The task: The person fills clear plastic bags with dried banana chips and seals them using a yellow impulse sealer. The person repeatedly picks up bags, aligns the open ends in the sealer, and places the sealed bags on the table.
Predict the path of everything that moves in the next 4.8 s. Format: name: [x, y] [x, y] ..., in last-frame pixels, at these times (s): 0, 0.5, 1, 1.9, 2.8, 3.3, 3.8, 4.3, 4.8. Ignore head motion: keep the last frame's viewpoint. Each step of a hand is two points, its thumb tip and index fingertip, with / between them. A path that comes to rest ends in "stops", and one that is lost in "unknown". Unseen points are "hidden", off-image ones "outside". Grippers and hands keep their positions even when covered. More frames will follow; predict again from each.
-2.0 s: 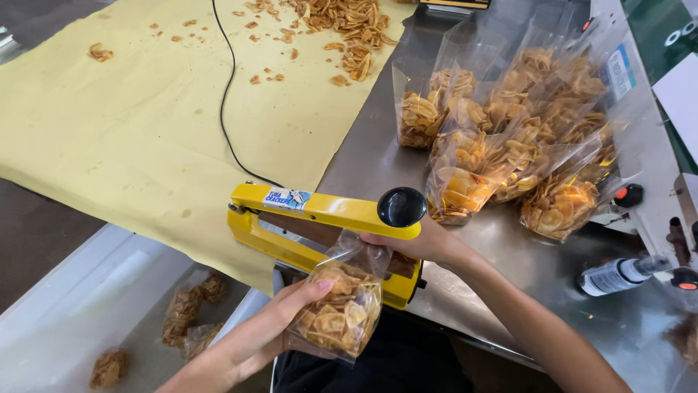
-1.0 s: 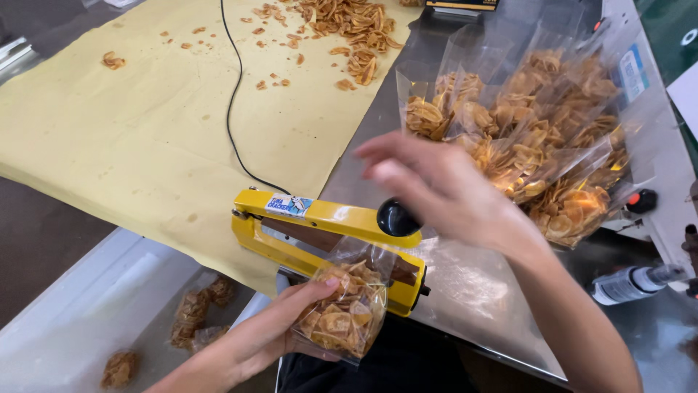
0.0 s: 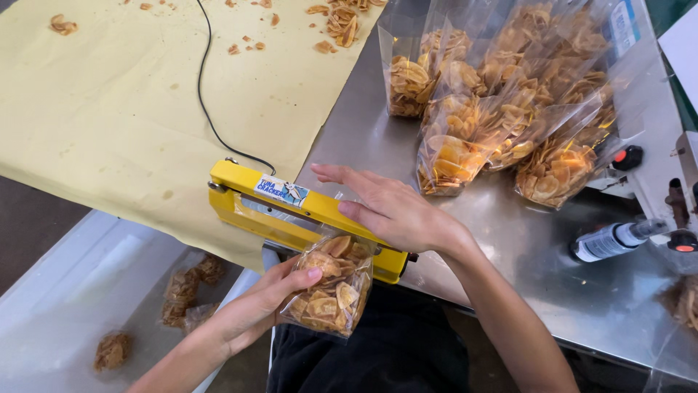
left hand: [316, 268]/[321, 259] [316, 270]/[326, 257] [307, 274]/[324, 262] [304, 267]/[326, 265] stops
right hand: [344, 206]/[317, 165] [339, 206]/[314, 165] [342, 208]/[317, 165] [330, 204]/[312, 174] [339, 206]/[316, 177] [341, 165]/[314, 166] [353, 200]/[339, 170] [297, 207]/[292, 175] [305, 209]/[306, 160]

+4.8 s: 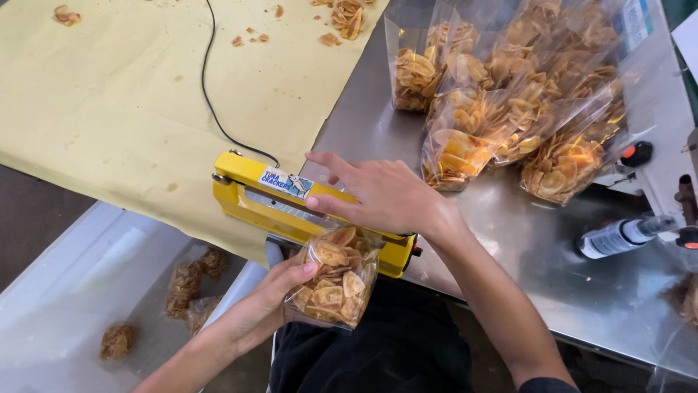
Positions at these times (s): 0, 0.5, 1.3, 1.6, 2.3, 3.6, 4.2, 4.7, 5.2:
clear bag of banana chips: [335, 276] [335, 277] [334, 273] [334, 270] [336, 271] [373, 315] [367, 308] [366, 311] [374, 314]
left hand: [309, 263]/[331, 255] [310, 265]/[322, 261] [309, 262]/[330, 260] [308, 260]/[328, 260] [309, 263]/[329, 255] [373, 361]/[336, 260] [369, 336]/[354, 270] [368, 339]/[356, 273] [377, 357]/[340, 270]
right hand: [311, 203]/[313, 153] [316, 198]/[318, 155] [337, 180]/[325, 187] [367, 151]/[351, 139] [375, 223]/[377, 212] [424, 304]/[412, 278] [392, 320]/[387, 269] [411, 316]/[397, 276] [406, 271]/[406, 271]

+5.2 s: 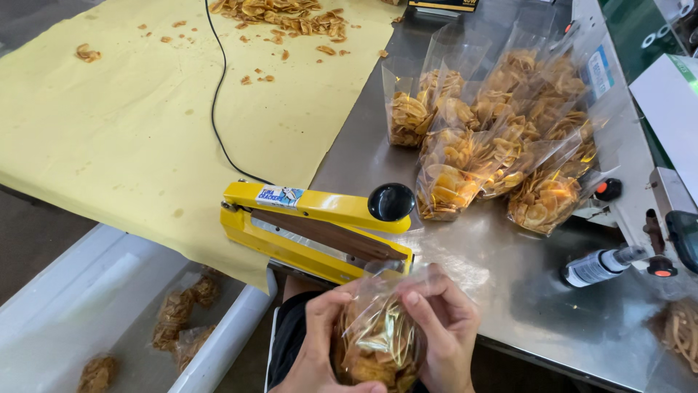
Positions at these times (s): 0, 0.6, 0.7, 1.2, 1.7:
clear bag of banana chips: [378, 336] [335, 305] stops
left hand: [382, 380]/[346, 294] [325, 291]/[334, 277] [330, 288]/[340, 276] [326, 278]/[336, 275] [327, 281]/[334, 276]
right hand: [407, 294]/[407, 295] [347, 206]/[355, 174] [315, 208]/[331, 195] [321, 234]/[320, 196] [322, 239]/[322, 197]

